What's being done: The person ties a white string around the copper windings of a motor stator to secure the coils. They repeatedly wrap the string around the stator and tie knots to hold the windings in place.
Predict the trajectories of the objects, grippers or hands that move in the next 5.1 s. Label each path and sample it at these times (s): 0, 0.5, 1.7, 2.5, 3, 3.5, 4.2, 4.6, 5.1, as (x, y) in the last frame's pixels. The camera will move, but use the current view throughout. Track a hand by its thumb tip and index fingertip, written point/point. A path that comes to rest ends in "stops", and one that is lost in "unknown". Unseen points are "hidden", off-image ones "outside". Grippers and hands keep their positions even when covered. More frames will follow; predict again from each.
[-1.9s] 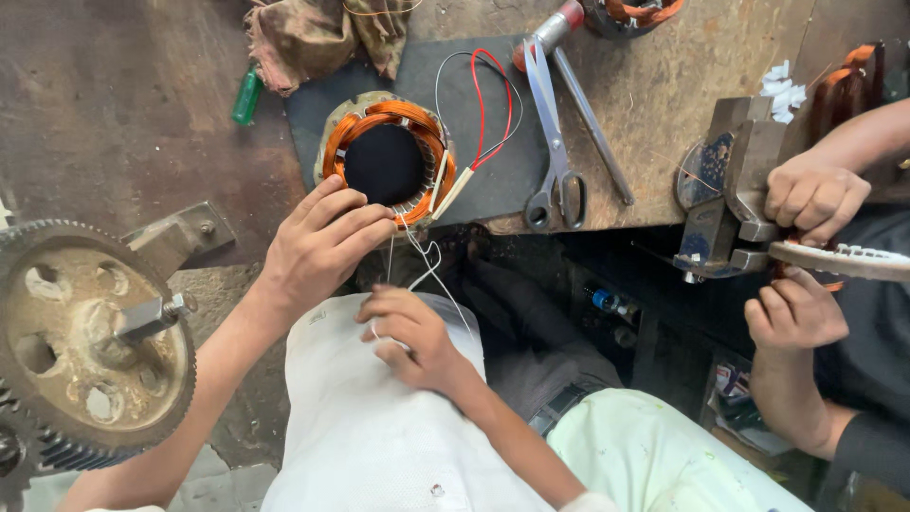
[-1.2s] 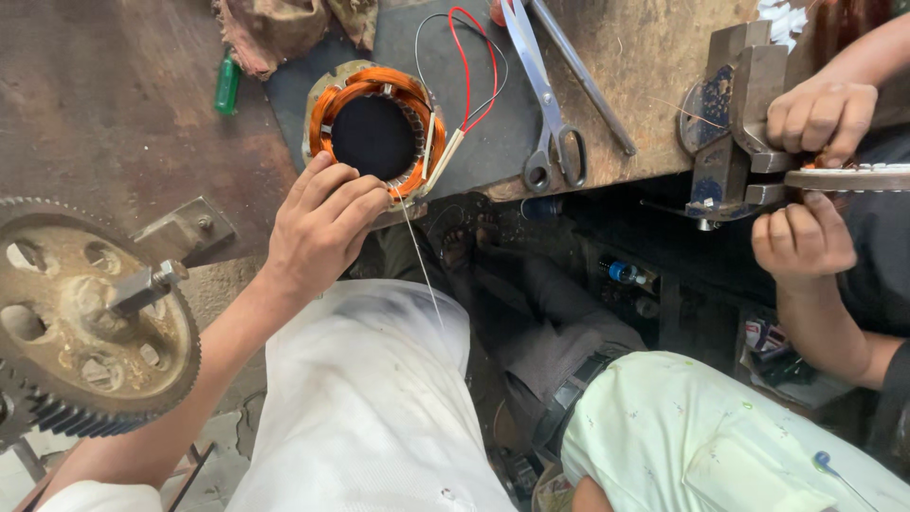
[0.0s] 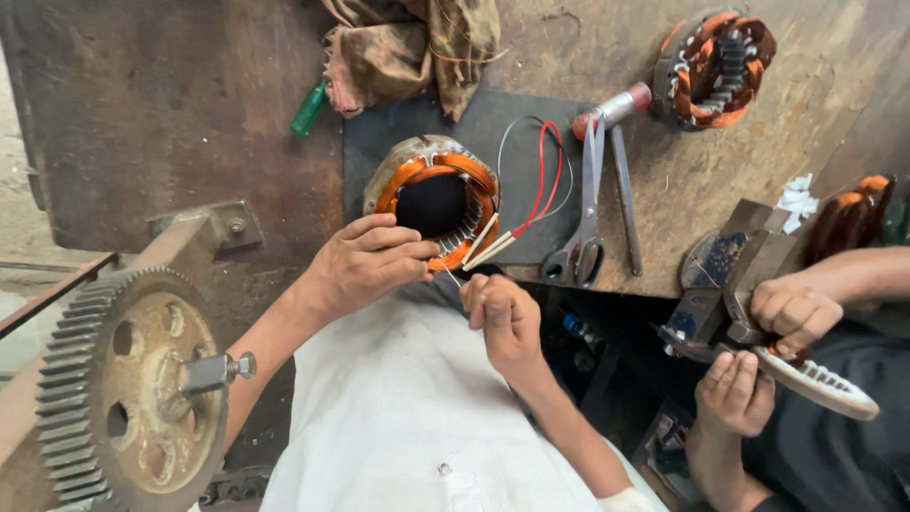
white string: (455, 280) (458, 276) (475, 355) (410, 287) (474, 367) (486, 413) (539, 368) (501, 372) (482, 355)
copper-wound stator with lead wires: (432, 202) (441, 201) (454, 202) stops
left hand: (430, 272)/(420, 264) (473, 214)/(480, 206) (450, 324)/(491, 328) (435, 420)/(470, 422) (442, 406)/(457, 398) (446, 411)/(503, 384) (575, 374)/(617, 366) (591, 311)/(664, 308) (615, 274)/(662, 275)
right hand: (497, 298)/(484, 317) (501, 289)/(471, 302) (457, 402)/(456, 389) (438, 440)/(444, 426) (476, 415)/(478, 387) (501, 417)/(513, 426) (524, 354)/(533, 359) (481, 366)/(493, 374) (566, 307)/(585, 315)

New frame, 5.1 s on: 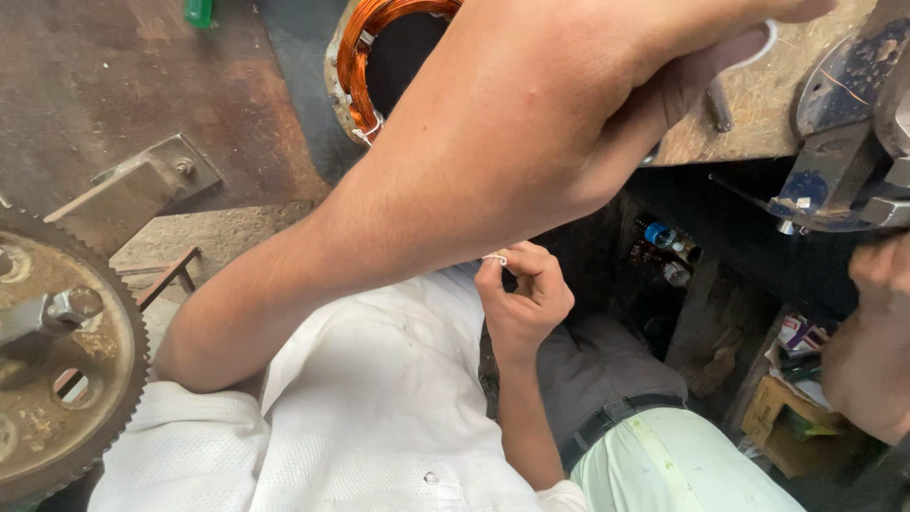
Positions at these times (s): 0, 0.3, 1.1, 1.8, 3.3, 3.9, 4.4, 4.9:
white string: (498, 260) (565, 179) (489, 212) (495, 266) (445, 180) (472, 212) (471, 206) (446, 156)
copper-wound stator with lead wires: (391, 64) (391, 64) (391, 64) (391, 64) (409, 43) stops
left hand: (663, 64)/(753, 18) (601, 350)/(677, 316) (512, 363)/(592, 324) (478, 365)/(485, 356) (421, 151)/(437, 122) (420, 145)/(449, 135) (408, 140)/(431, 129) (411, 149)/(445, 135)
right hand: (617, 182)/(645, 186) (546, 151)/(579, 149) (523, 277)/(477, 221) unknown

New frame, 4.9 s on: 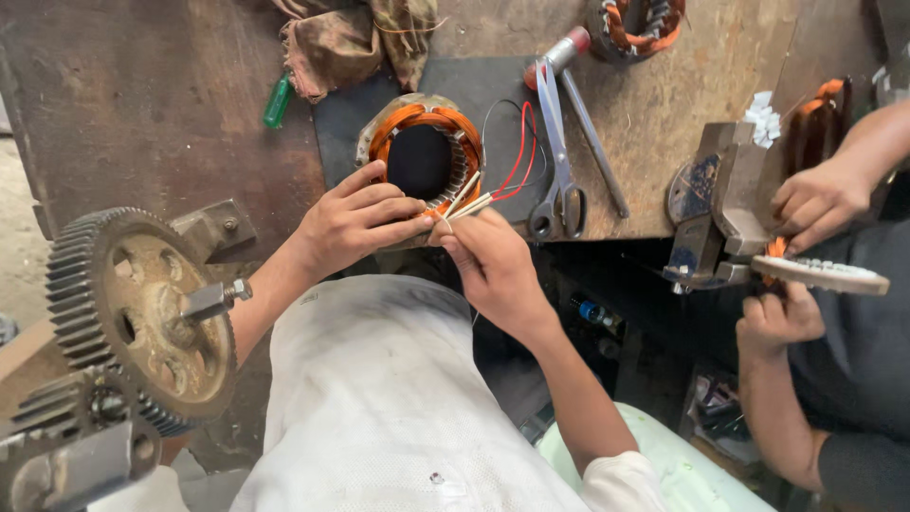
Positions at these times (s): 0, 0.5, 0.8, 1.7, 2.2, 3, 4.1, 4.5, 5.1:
white string: (446, 228) (447, 226) (440, 231) (447, 341) (473, 328) (497, 310) (514, 368) (459, 269) (463, 270)
left hand: (409, 225)/(438, 215) (402, 229)/(431, 226) (401, 223)/(433, 207) (486, 236)/(502, 237) (470, 363)/(503, 354) (478, 291)/(492, 284) (484, 343)/(492, 332) (496, 341)/(535, 328) (515, 377)/(522, 365)
right hand: (460, 242)/(452, 245) (475, 221)/(472, 254) (439, 256)/(442, 277) (540, 496)/(568, 485) (474, 359)/(469, 348) (554, 380)/(552, 374) (516, 349)/(522, 341) (487, 290)/(491, 280) (473, 298)/(480, 292)

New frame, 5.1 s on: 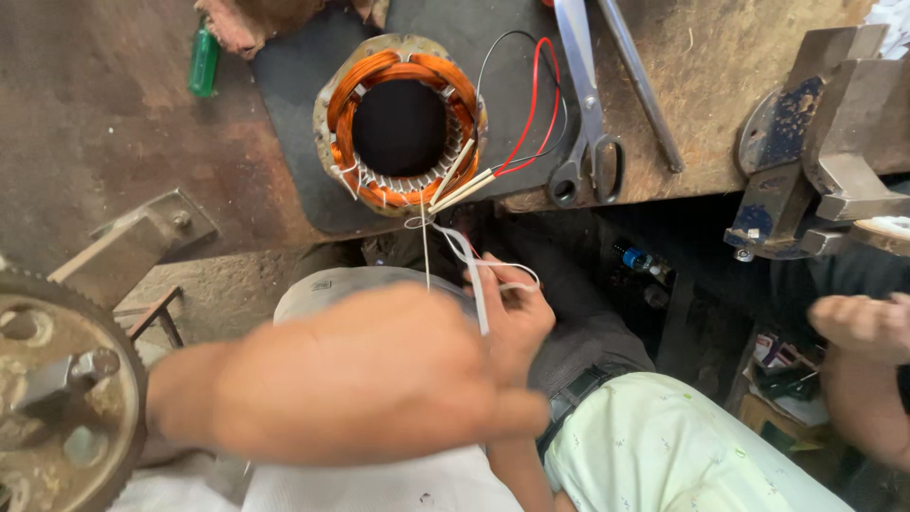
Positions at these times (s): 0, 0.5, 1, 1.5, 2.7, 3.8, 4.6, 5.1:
white string: (462, 253) (463, 277) (453, 269) (450, 273) (444, 289) (461, 264) (457, 197) (448, 159)
left hand: (506, 421)/(516, 407) (464, 488)/(467, 467) (494, 487)/(480, 465) (501, 477)/(470, 450) (497, 433)/(496, 428) (500, 395)/(494, 391) (420, 218)/(410, 193) (432, 198)/(435, 184)
right hand: (485, 275)/(493, 267) (468, 261)/(469, 247) (466, 246)/(471, 232) (498, 246)/(498, 214) outside (500, 97)/(510, 92) (559, 142)/(523, 172) (463, 187)/(444, 162)

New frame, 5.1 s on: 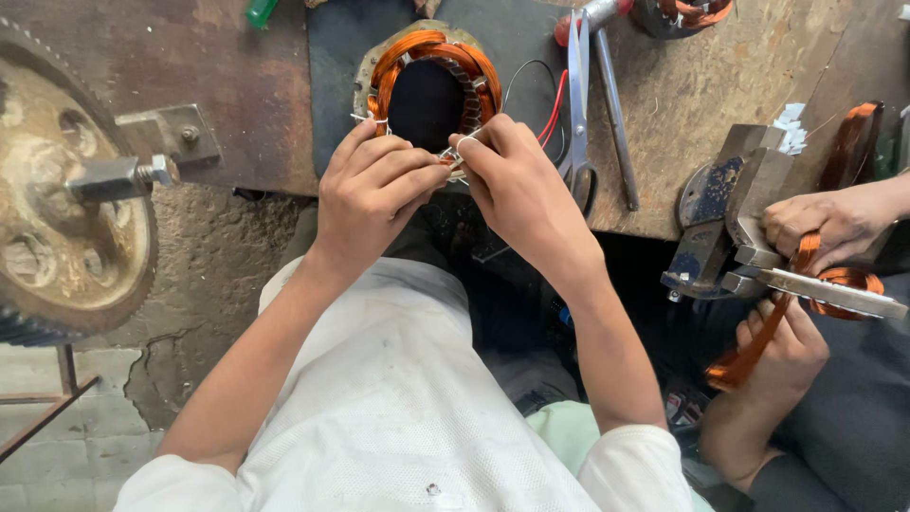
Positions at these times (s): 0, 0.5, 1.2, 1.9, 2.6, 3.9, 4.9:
white string: (461, 146) (456, 160) (453, 162) (453, 156) (470, 166) (574, 309) (465, 196)
left hand: (436, 181)/(444, 166) (448, 164)/(448, 153) (452, 168)/(461, 153) (449, 166)/(452, 149) (448, 169)/(443, 153) (449, 168)/(456, 150) (444, 183)/(443, 168)
right hand: (469, 174)/(458, 147) (456, 167)/(455, 153) (451, 170)/(453, 157) (459, 179)/(444, 158) (438, 234)/(434, 235) outside (481, 205)/(479, 235)

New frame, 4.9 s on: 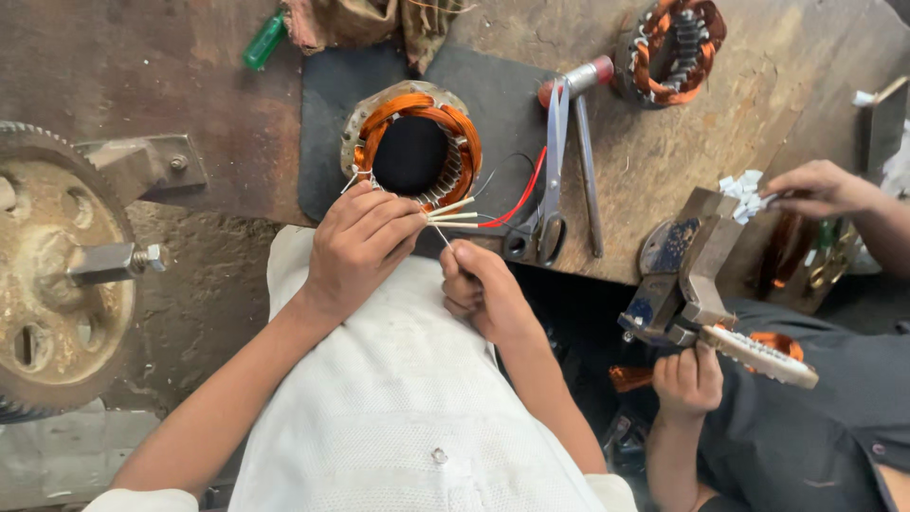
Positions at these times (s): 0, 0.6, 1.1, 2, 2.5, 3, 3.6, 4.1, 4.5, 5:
white string: (442, 238) (442, 223) (432, 203) (422, 215) (429, 214) (429, 231) (417, 214) (443, 244) (419, 250) (445, 290)
copper-wound stator with lead wires: (412, 152) (415, 158) (414, 150) (403, 149) (405, 148) (413, 170) (407, 152) (409, 158) (398, 152) (407, 153)
left hand: (422, 226)/(422, 215) (418, 244)/(422, 224) (420, 231)/(423, 214) (412, 223)/(415, 205) (407, 222)/(413, 205) (404, 252)/(412, 236) (403, 229)/(409, 215) (408, 233)/(414, 221) (393, 229)/(395, 219) (415, 244)/(452, 235)
right hand: (456, 247)/(452, 275) (500, 216)/(485, 250) (433, 231)/(431, 203) (428, 221)/(414, 200) (420, 228)/(417, 210) (428, 243)/(420, 230) (428, 235)/(437, 229) (444, 259)/(436, 230) (420, 248)/(406, 224) (463, 326)/(459, 333)

